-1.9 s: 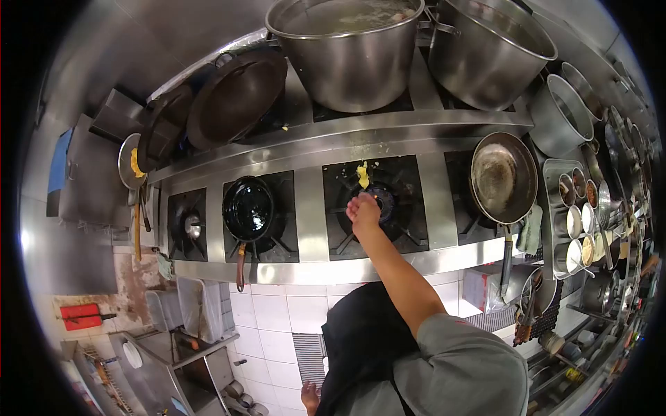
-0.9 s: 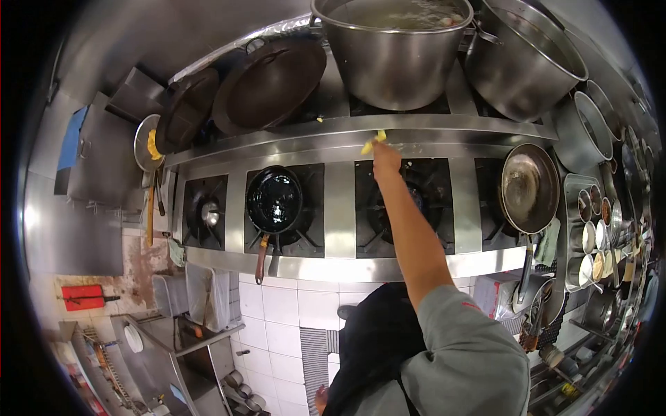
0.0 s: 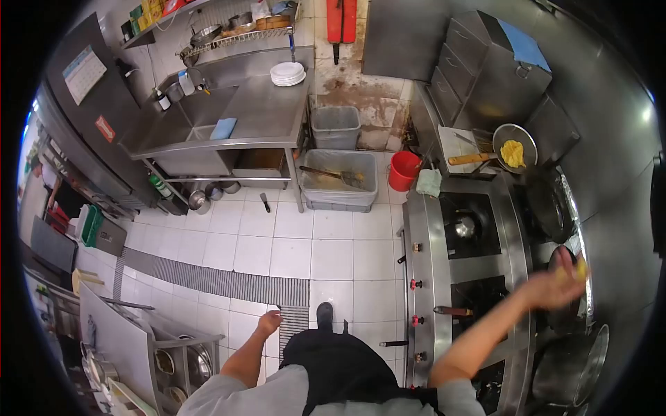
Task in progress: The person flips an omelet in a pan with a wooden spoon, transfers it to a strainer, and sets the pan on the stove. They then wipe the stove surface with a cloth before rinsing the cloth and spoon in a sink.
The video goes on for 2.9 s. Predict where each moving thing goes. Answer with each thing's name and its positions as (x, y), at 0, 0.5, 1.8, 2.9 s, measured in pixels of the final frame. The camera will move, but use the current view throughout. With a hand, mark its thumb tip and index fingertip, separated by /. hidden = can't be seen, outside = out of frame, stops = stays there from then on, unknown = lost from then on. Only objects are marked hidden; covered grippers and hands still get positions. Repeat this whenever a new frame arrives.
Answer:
yellow omelet scrap: (571, 271) (359, 116) hidden hidden
left hand: (281, 317)/(280, 312) (260, 332)/(257, 328) (347, 341)/(349, 339) (347, 330)/(351, 327)
right hand: (580, 268)/(584, 256) (388, 129)/(405, 119) outside outside

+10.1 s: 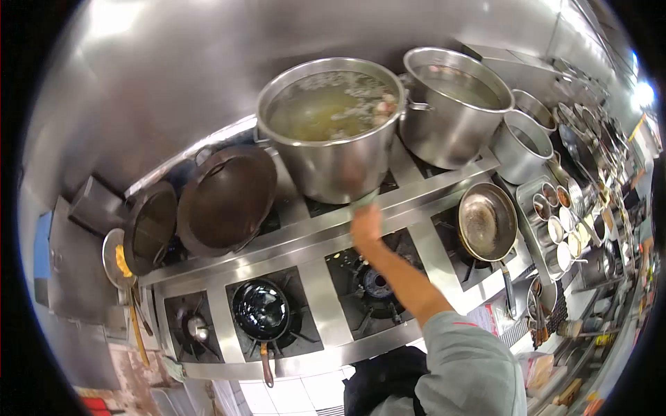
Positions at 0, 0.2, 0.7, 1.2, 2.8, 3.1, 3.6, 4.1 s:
green wiping cloth: (364, 202) (367, 206) (405, 174) (343, 212) (337, 238) (424, 210) (350, 240) (333, 236)
left hand: outside/(303, 414) (309, 407)/(302, 401) outside/(335, 413) outside outside outside outside outside
right hand: (349, 221)/(353, 214) (378, 219)/(379, 211) (408, 189)/(408, 186) (341, 229)/(341, 222) (340, 237)/(342, 229) (419, 223)/(420, 211) (341, 241)/(343, 238) (343, 249)/(337, 239)

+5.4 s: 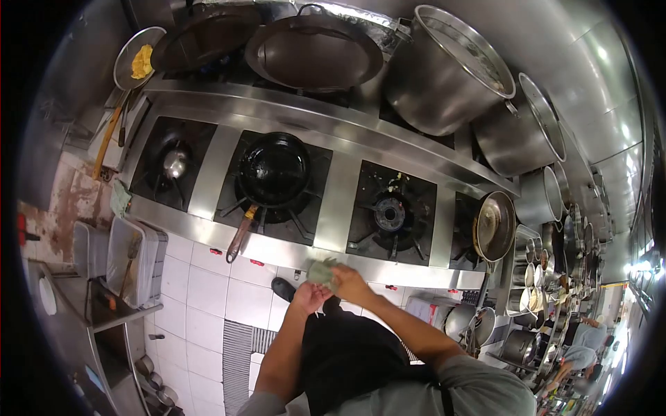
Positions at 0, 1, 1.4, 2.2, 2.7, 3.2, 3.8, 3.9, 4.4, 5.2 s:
green wiping cloth: (322, 274) (396, 162) (398, 148) (380, 174) (411, 182) (397, 173) (394, 179) (398, 179) (402, 221) (390, 246)
left hand: (315, 274)/(323, 273) (284, 342)/(292, 338) (289, 345)/(297, 340) (298, 341)/(298, 332) (296, 344)/(292, 337) (291, 349)/(286, 343) (289, 364)/(285, 358) (289, 364)/(285, 358) (280, 356)/(279, 351) (272, 353)/(273, 348)
right hand: (334, 277)/(329, 270) (396, 172)/(399, 165) (409, 157)/(408, 151) (393, 174)/(388, 168) (419, 188)/(418, 183) (407, 180)/(402, 171) (394, 192)/(395, 187) (398, 192)/(397, 187) (413, 202)/(404, 201) (398, 250)/(397, 242)

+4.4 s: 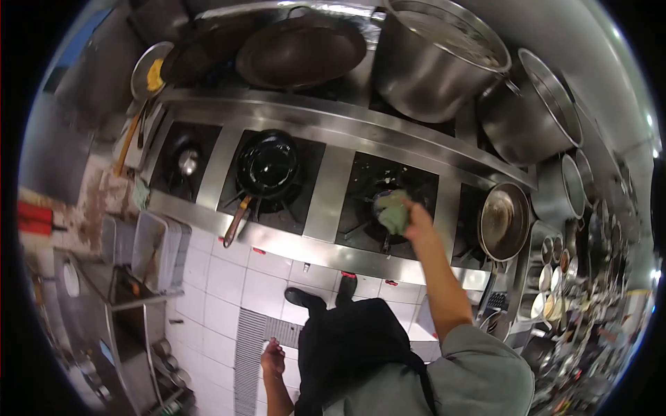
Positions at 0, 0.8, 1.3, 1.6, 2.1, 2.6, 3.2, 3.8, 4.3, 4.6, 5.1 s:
green wiping cloth: (392, 212) (366, 236) (372, 310) (337, 290) (334, 283) (335, 284) (394, 172) (394, 194) (387, 181) (387, 180) (419, 199)
left hand: (272, 340)/(273, 336) (261, 335)/(263, 331) (264, 307)/(270, 307) (258, 302)/(262, 301) (239, 313)/(241, 309) (242, 308)/(244, 303) (242, 333)/(242, 326) (250, 330)/(252, 324) (250, 329)/(253, 325) (250, 331)/(254, 328) (256, 329)/(259, 328)
right hand: (404, 192)/(395, 191) (373, 240)/(377, 233) (376, 287)/(378, 289) (338, 268)/(354, 272) (349, 264)/(349, 270) (343, 270)/(341, 269) (386, 179)/(390, 172) (395, 201)/(401, 192) (379, 191)/(382, 191) (379, 191)/(383, 187) (423, 204)/(425, 187)

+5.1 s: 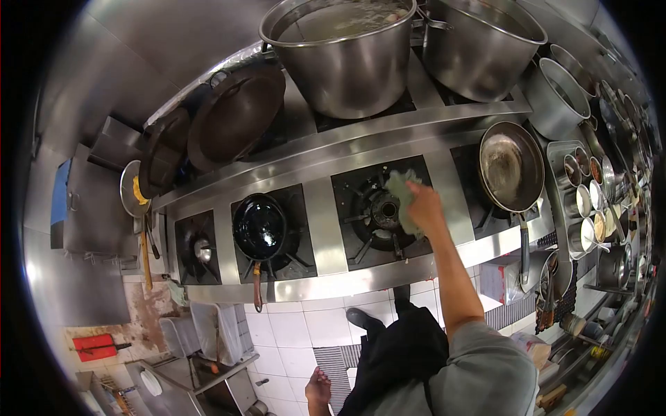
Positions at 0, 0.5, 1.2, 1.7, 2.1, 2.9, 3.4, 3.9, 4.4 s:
green wiping cloth: (404, 196) (391, 198) (339, 174) (350, 158) (403, 221) (395, 196) (374, 209) (389, 218) (388, 196)
left hand: (315, 369)/(318, 367) (323, 366)/(326, 364) (324, 384)/(327, 381) (321, 389)/(323, 389) (293, 385)/(296, 384) (312, 389)/(313, 384) (310, 382)/(314, 379) (316, 382)/(318, 381) (322, 399)/(324, 399)
right hand: (410, 199)/(404, 180) (399, 190)/(394, 183) (353, 185)/(342, 180) (368, 169)/(356, 166) (400, 208)/(389, 202) (396, 207)/(396, 203) (386, 212)/(388, 207) (394, 217)/(392, 211) (396, 201)/(387, 196)

